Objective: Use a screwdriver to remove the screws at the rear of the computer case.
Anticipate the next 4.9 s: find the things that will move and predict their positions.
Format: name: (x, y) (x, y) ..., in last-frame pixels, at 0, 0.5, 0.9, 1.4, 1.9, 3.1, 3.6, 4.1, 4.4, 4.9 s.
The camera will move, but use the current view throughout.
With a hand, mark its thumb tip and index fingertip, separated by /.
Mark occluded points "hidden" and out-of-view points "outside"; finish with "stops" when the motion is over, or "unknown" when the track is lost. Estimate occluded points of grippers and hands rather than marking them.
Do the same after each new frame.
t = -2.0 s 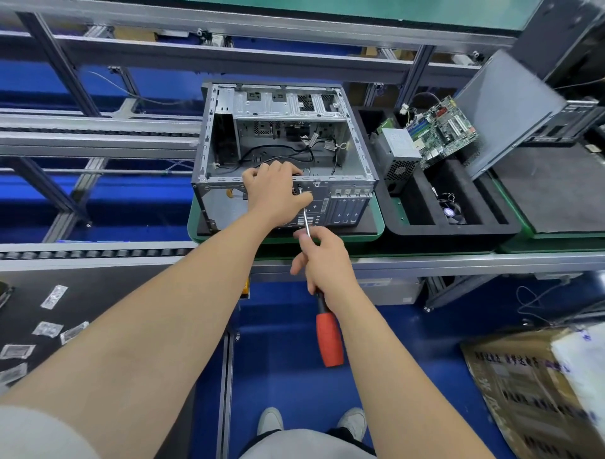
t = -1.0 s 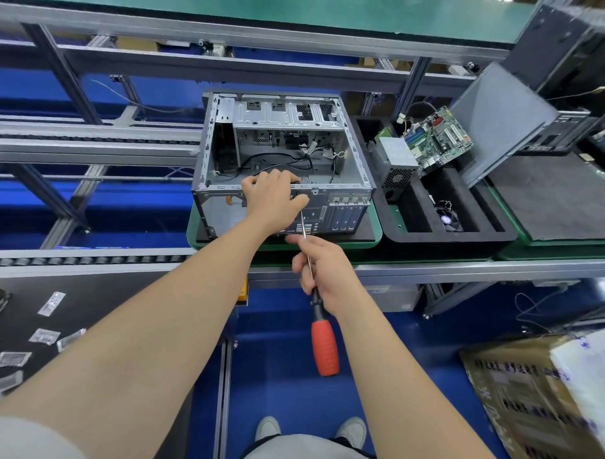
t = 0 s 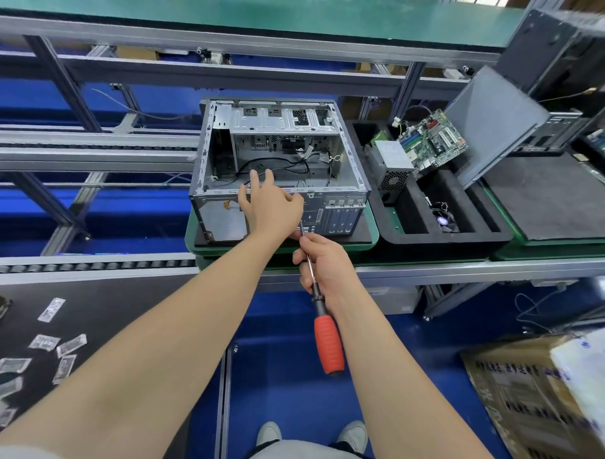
red-handled screwdriver: (325, 324) (326, 334) (332, 325) (411, 282) (445, 268) (280, 276) (279, 326) stops
left hand: (295, 195)/(294, 215) (302, 195)/(300, 215) (320, 174)/(322, 193) (413, 202)/(409, 209) (405, 217)/(401, 219) (255, 180)/(248, 170) (249, 216)/(250, 188) (252, 199)/(249, 182) stops
right hand: (301, 239)/(289, 237) (305, 246)/(297, 243) (337, 238)/(324, 234) (418, 211)/(409, 213) (437, 212)/(428, 214) (252, 212)/(240, 213) (253, 252)/(250, 257) (254, 254)/(244, 259) (253, 255)/(245, 260) (253, 253)/(241, 256)

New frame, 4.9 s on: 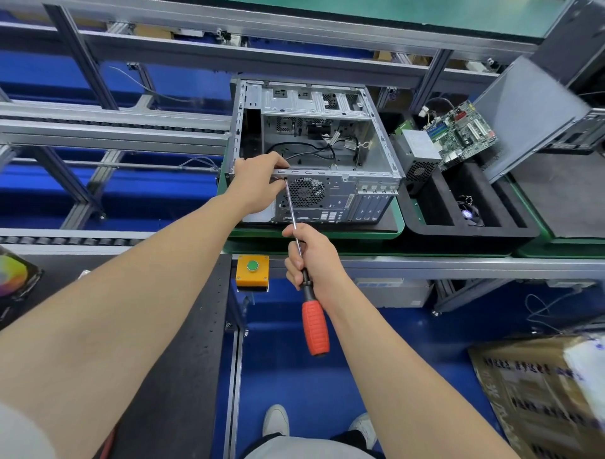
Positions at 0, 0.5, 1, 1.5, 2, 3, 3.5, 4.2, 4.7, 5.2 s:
red-handled screwdriver: (312, 309) (307, 309) (315, 292) (312, 313) (320, 296) (322, 295) (313, 324) (309, 305) (291, 304) (310, 302)
left hand: (284, 177)/(285, 163) (284, 180)/(286, 164) (292, 176)/(287, 166) (300, 183)/(286, 168) (293, 177)/(286, 165) (293, 178)/(283, 167) (297, 179)/(282, 168) (293, 178)/(281, 169) (292, 177)/(283, 169) (271, 169)/(280, 170)
right hand: (289, 233)/(278, 235) (292, 234)/(288, 235) (294, 221)/(280, 218) (295, 229)/(295, 228) (294, 224)/(277, 213) (293, 221)/(278, 214) (297, 234)/(294, 236) (292, 225)/(282, 223) (284, 226)/(268, 223) (290, 223)/(277, 224)

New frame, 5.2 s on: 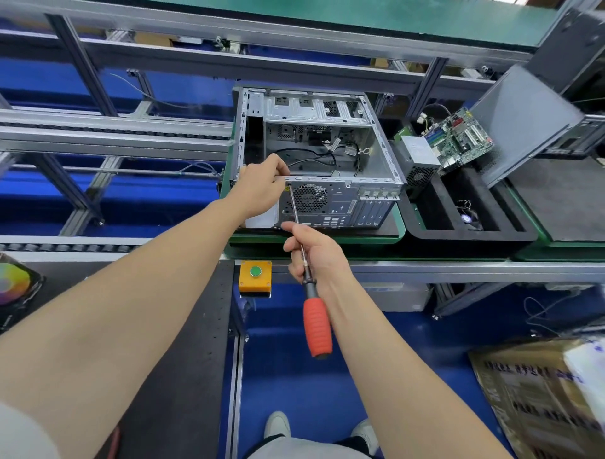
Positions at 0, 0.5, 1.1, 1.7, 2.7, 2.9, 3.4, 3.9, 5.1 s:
red-handled screwdriver: (315, 307) (321, 308) (313, 316) (332, 299) (307, 309) (308, 318) (314, 318) (317, 306) (319, 324)
right hand: (294, 229)/(282, 229) (297, 230)/(281, 228) (291, 237)/(288, 237) (300, 223)/(284, 214) (292, 227)/(281, 223) (293, 236)/(283, 234) (295, 233)/(289, 233) (294, 216)/(279, 215) (292, 229)/(293, 225)

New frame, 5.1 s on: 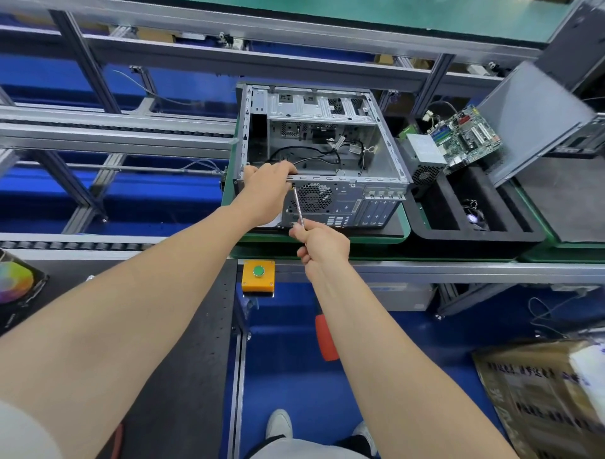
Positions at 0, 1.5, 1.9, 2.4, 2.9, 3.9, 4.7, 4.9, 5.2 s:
red-handled screwdriver: (322, 326) (317, 323) (328, 313) (400, 299) (463, 281) (361, 253) (325, 326) (321, 324) (318, 326)
left hand: (284, 177)/(293, 167) (298, 188)/(303, 189) (304, 200)/(311, 205) (410, 217)/(415, 222) (449, 211)/(451, 217) (311, 139)/(316, 137) (298, 227)/(283, 204) (292, 221)/(287, 202) (288, 216)/(284, 202)
right hand: (296, 230)/(296, 225) (292, 232)/(289, 229) (315, 220)/(306, 219) (426, 218)/(417, 219) (466, 214)/(462, 216) (333, 181)/(315, 178) (307, 259)/(293, 256) (303, 256)/(289, 253) (301, 256)/(287, 253)

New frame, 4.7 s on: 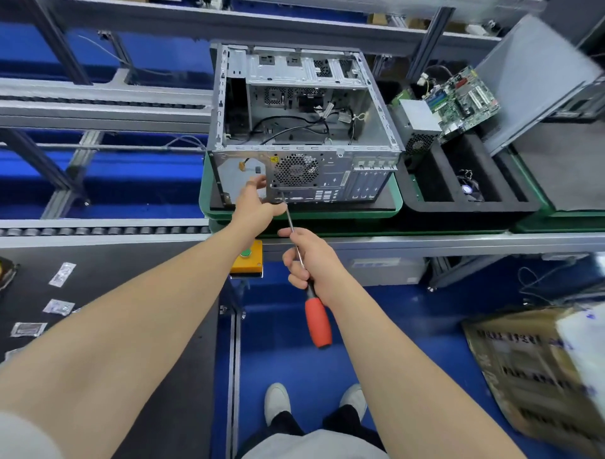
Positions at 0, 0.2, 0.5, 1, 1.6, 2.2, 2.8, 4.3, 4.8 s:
red-handled screwdriver: (314, 306) (310, 304) (306, 306) (304, 307) (303, 308) (301, 309) (302, 309) (275, 310) (278, 310)
left hand: (284, 204)/(266, 179) (277, 197)/(271, 177) (272, 192)/(268, 177) (269, 194)/(273, 180) (281, 198)/(270, 176) (284, 203)/(271, 177) (286, 203)/(272, 179) (279, 198)/(270, 177) (281, 197)/(272, 178)
right hand: (293, 238)/(278, 235) (289, 235)/(275, 232) (287, 235)/(272, 232) (286, 236)/(271, 233) (286, 236)/(270, 231) (282, 235)/(268, 231) (284, 236)/(270, 231) (272, 246)/(258, 244) (267, 247)/(263, 248)

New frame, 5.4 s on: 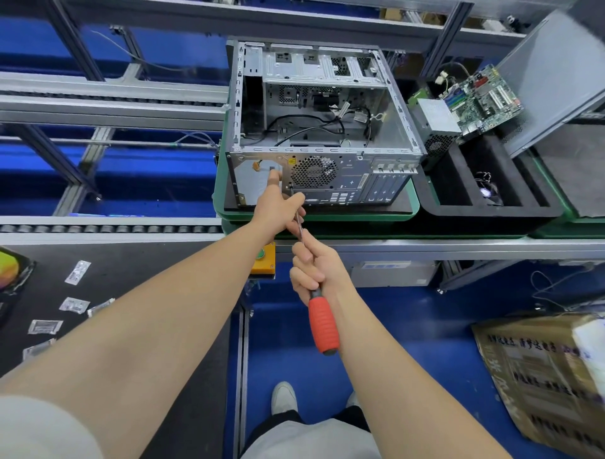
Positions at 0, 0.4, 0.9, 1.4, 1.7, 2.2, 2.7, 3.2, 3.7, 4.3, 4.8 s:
red-handled screwdriver: (320, 306) (319, 325) (323, 305) (319, 312) (320, 306) (322, 329) (328, 304) (318, 313) (313, 315) (312, 318) (312, 325)
left hand: (298, 198)/(288, 177) (297, 200)/(285, 179) (298, 195)/(287, 178) (298, 196)/(285, 177) (298, 195)/(286, 178) (301, 200)/(287, 177) (297, 195)/(288, 179) (295, 196)/(287, 177) (283, 190)/(290, 182) (290, 196)/(295, 185) (285, 193)/(296, 193)
right hand: (299, 234)/(287, 232) (301, 238)/(298, 238) (303, 235)/(291, 237) (302, 240)/(285, 237) (300, 237)/(286, 234) (304, 240)/(297, 239) (304, 236)/(292, 235) (298, 242)/(295, 245) (295, 244)/(287, 244) (288, 248)/(289, 248) (288, 257)/(290, 255)

